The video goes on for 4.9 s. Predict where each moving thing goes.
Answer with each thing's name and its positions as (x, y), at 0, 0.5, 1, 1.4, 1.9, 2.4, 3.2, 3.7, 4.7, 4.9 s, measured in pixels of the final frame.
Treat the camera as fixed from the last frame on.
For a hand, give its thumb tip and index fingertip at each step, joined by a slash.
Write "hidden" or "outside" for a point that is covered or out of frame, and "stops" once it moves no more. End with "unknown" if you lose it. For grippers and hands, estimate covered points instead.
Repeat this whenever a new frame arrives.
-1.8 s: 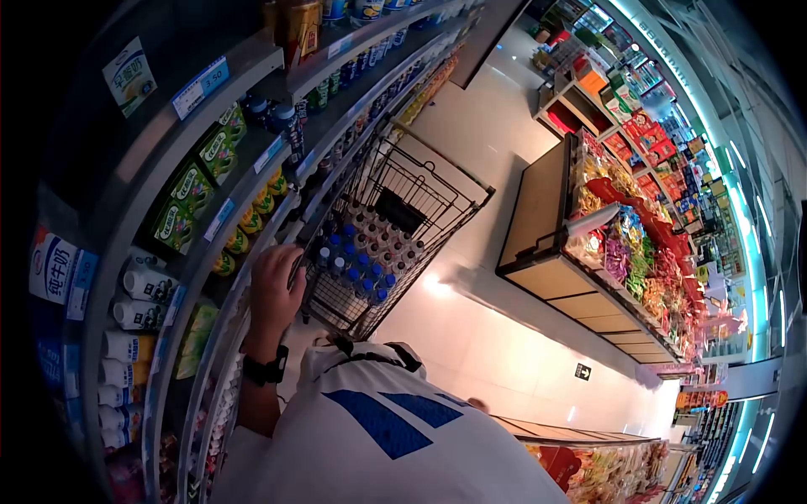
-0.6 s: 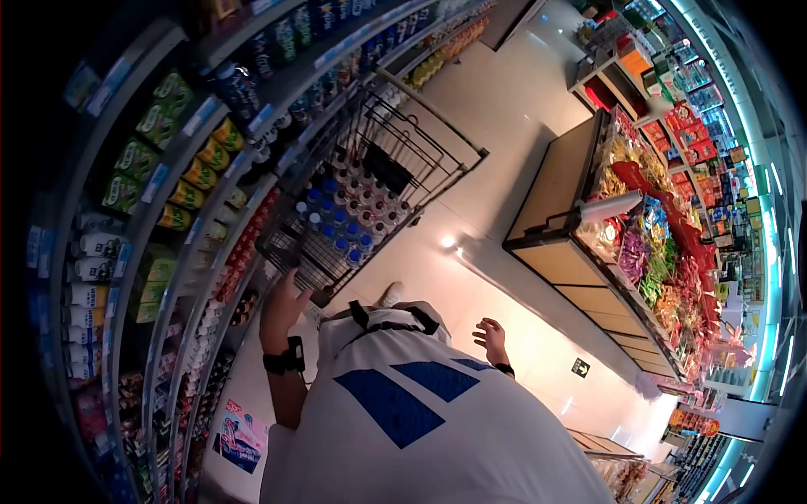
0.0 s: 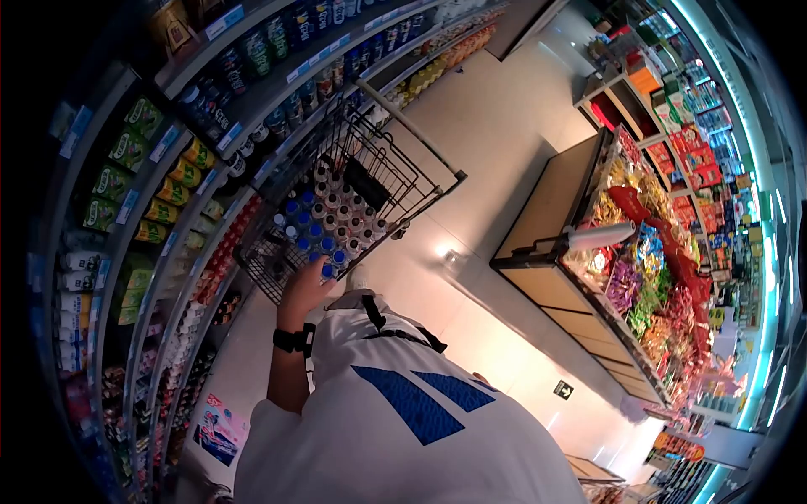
metal shopping cart: (347, 202) (333, 202) (328, 204) (340, 197) (369, 185) (394, 160) (372, 131) stops
left hand: (334, 278)/(324, 252) (320, 284)/(315, 280) (314, 322)/(312, 322) (358, 299)/(355, 298) (375, 293)/(373, 293) (340, 243)/(334, 238) (256, 96)/(234, 89) (259, 94)/(224, 92) stops
right hand: (471, 368)/(469, 367) (465, 230)/(471, 225) (433, 165)/(439, 162) (442, 170)/(444, 170) (463, 156)/(464, 157) (488, 146)/(494, 135) (463, 229)/(474, 221) (457, 270)/(466, 269) (450, 249)/(449, 251) (449, 245)/(447, 247)

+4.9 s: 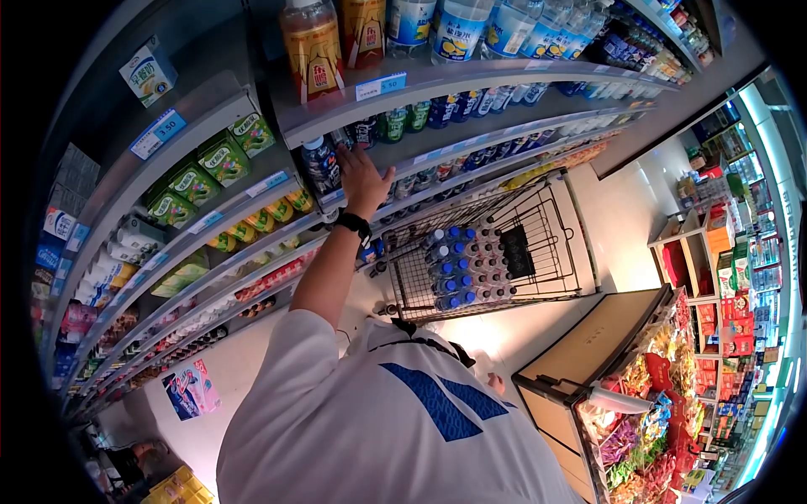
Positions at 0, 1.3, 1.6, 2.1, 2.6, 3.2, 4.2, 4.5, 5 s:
dark drink bottle with pale cap: (342, 140) (375, 154) (374, 155) (377, 151) (342, 149) (348, 142) hidden hidden hidden
left hand: (390, 164)/(355, 141) (385, 186)/(372, 165) (379, 193)/(373, 167) (379, 196)/(373, 166) (375, 193)/(373, 168) (376, 199)/(373, 175) (443, 286)/(431, 286) (454, 284)/(438, 294) (442, 282)/(431, 281)
right hand: (492, 369)/(489, 369) (440, 214)/(449, 195) (405, 155)/(411, 129) (399, 156)/(407, 137) (338, 130)/(347, 114) (344, 141)/(353, 121) (452, 296)/(441, 298) (457, 293)/(445, 298) (457, 294)/(452, 301)

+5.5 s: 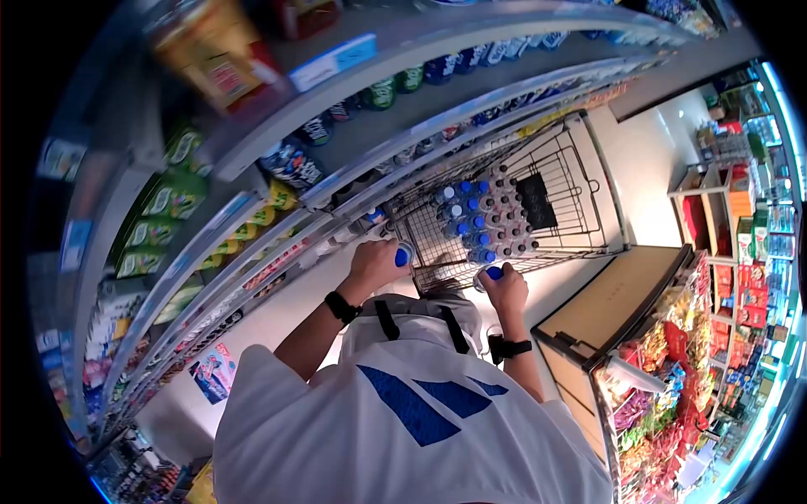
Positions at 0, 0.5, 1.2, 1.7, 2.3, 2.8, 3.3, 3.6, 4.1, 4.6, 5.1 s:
blue-capped bottle with dark blue label: (488, 277) (467, 143) (502, 64) (494, 61) stops
blue-capped bottle with dark blue label: (401, 257) (366, 246) (400, 251) (472, 94) (469, 73) (461, 72) stops
left hand: (407, 264)/(395, 249) (375, 255)/(358, 240) (415, 249)/(396, 237) (497, 99)/(490, 72) (503, 57)/(487, 28) (482, 156)/(460, 118) (430, 283)/(421, 271) (408, 302)/(401, 298) (428, 293)/(421, 287) (422, 279)/(414, 279) (427, 195)/(446, 218)
right hand: (484, 269)/(501, 274) (502, 128)/(508, 142) (510, 40)/(522, 53) (533, 113)/(533, 123) (533, 188)/(538, 178) (496, 80)/(513, 66) (498, 203)/(498, 194) (482, 247)/(486, 246) (463, 210)/(464, 229) (472, 243)/(480, 235) (507, 227)/(519, 217)

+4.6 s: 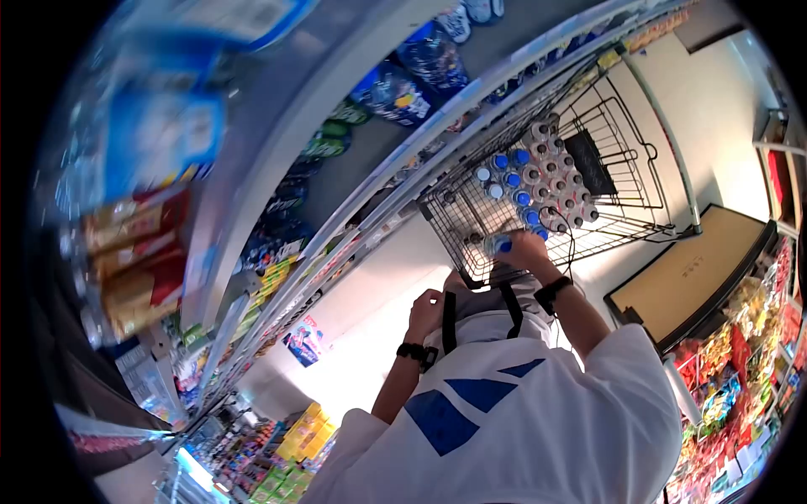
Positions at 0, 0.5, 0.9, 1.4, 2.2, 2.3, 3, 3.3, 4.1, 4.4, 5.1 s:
blue-capped bottle with green label: (502, 244) (445, 273) (416, 299) (349, 239) (359, 136) (349, 135) stops
dark drink bottle with pale cap: (483, 175) (483, 175) (483, 175) (483, 175) (483, 175) (483, 175) (483, 175) (484, 175) (414, 256) (366, 263) (310, 271)
dark drink bottle with pale cap: (496, 192) (496, 192) (496, 192) (496, 192) (496, 192) (496, 192) (496, 192) (494, 193) (499, 243) (488, 260) (484, 295)
left hand: (444, 292)/(440, 289) (404, 244)/(436, 258) (369, 322)/(371, 283) (353, 293)/(353, 263) (364, 267)/(364, 250) (373, 268)/(372, 250) (486, 179)/(478, 187) (494, 172)/(483, 188) (395, 271)/(393, 277) (327, 295)/(332, 297) (266, 314)/(290, 323)
right hand: (497, 252)/(511, 237) (463, 310)/(484, 293) (475, 296)/(475, 301) (315, 253)/(344, 247) (330, 149)/(363, 119) (371, 153)/(401, 133) (497, 207)/(496, 211) (501, 182)/(492, 190) (494, 251)/(509, 249) (484, 273)/(501, 262) (486, 302)/(504, 293)

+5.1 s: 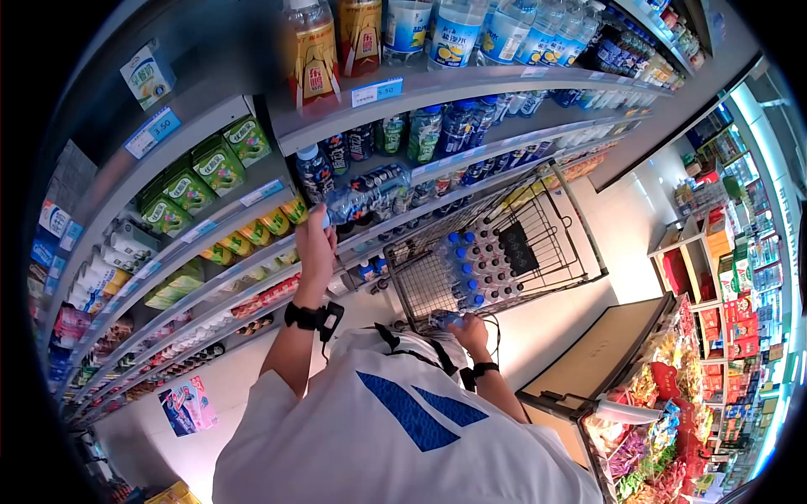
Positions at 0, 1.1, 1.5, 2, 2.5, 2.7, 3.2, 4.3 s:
dark drink bottle with pale cap: (369, 193) (353, 176) (372, 155) stops
dark drink bottle with pale cap: (445, 320) (438, 324) (434, 324) (438, 323) (440, 300) (438, 285) (422, 249) (349, 163)
left hand: (318, 200)/(323, 230) (352, 172)/(336, 191) (386, 141)/(360, 158) (384, 128)/(366, 130) (419, 309)/(426, 282) (417, 299)/(418, 267) (414, 289)/(406, 247) (343, 264)/(335, 239)
right hand: (449, 323)/(463, 319) (440, 332)/(453, 326) (436, 333)/(449, 325) (440, 326)/(454, 324) (461, 298)/(468, 305) (470, 282)/(473, 276) (421, 257)/(430, 229) (341, 177)/(358, 137)

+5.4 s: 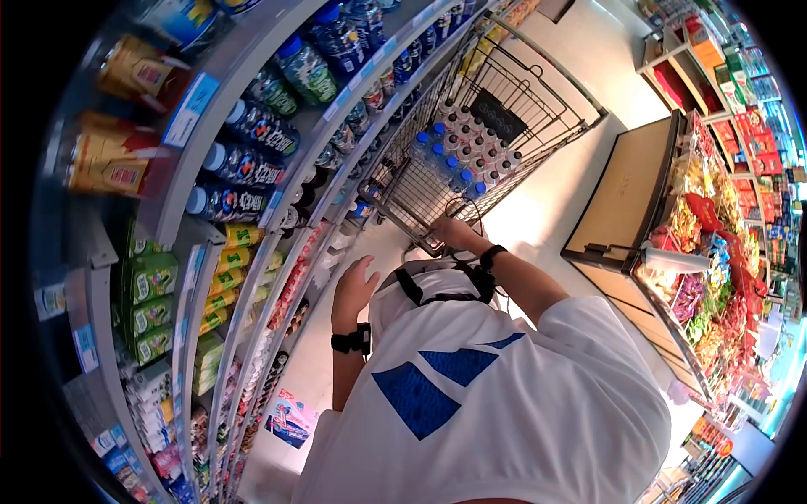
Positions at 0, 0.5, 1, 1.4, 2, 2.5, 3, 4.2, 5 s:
metal shopping cart: (477, 145) (487, 129) (470, 135) stops
blue-capped bottle with blue label: (478, 189) (478, 189) (476, 195) (473, 204) (473, 159) (448, 175) (330, 104) (287, 99) (287, 99)
blue-capped bottle with blue and white label: (465, 176) (465, 176) (466, 173) (461, 179) (401, 200) (372, 291) (386, 320) (392, 266) (424, 202)
left hand: (377, 271)/(372, 254) (435, 204)/(426, 197) (474, 171)/(460, 179) (471, 178)/(458, 182) (398, 211)/(387, 225) (379, 292)/(365, 307) (386, 323)/(384, 339) (392, 280)/(385, 300) (446, 205)/(418, 196)
right hand: (435, 233)/(434, 226) (481, 185)/(496, 170) (475, 186)/(464, 189) (465, 199)/(463, 205) (496, 179)/(495, 192) (445, 163)/(468, 158) (334, 85)/(371, 81) (406, 238)/(370, 225) (438, 171)/(418, 189)

